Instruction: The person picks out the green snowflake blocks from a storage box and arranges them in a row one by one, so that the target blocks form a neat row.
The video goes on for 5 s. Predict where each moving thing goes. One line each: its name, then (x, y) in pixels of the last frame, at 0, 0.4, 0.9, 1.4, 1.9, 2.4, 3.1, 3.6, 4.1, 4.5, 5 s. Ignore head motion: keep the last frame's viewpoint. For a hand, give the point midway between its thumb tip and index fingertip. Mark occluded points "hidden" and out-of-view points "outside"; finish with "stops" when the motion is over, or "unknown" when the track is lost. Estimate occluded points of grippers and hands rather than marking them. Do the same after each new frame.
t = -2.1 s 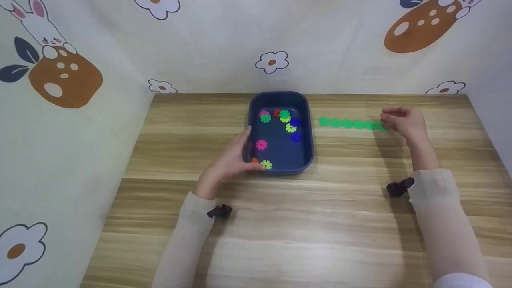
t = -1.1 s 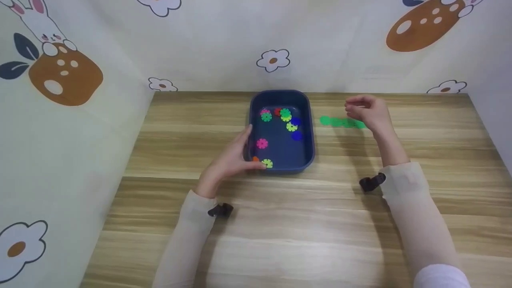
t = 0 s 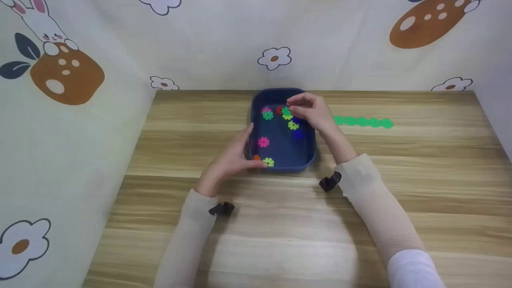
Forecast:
green snowflake block: (268, 115) (268, 115) (268, 115) (262, 132) (265, 142) (266, 146) (265, 139) (279, 128) (311, 116) (344, 109) (388, 114)
right hand: (286, 107) (272, 112) (265, 121) (259, 132) (260, 142) (261, 150) (260, 138) (276, 126) (310, 114) (343, 108) (388, 113)

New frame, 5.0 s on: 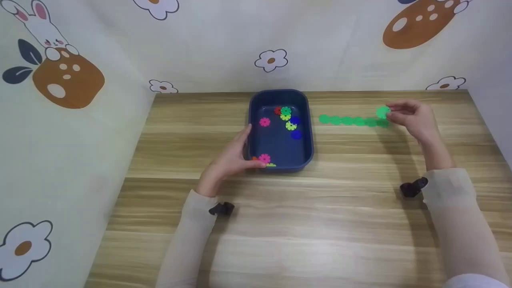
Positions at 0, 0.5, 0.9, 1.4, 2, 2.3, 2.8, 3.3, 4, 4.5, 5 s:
green snowflake block: (383, 113) (395, 119) (397, 124) stops
right hand: (383, 112) (396, 119) (396, 122) (396, 120) (395, 113) (390, 110) (373, 104) (347, 102) (300, 107) (286, 108) (279, 106)

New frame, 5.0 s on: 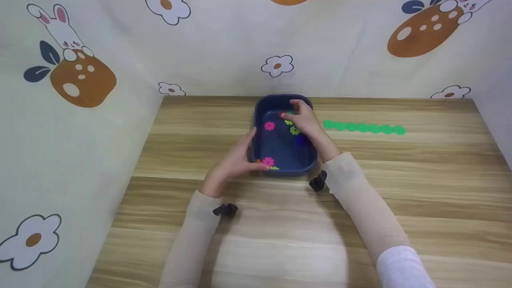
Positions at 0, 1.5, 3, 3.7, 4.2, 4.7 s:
green snowflake block: (290, 114) (267, 147) (263, 141) (319, 110) (378, 106) hidden
right hand: (284, 110) (264, 150) (262, 139) (320, 108) (379, 105) unknown

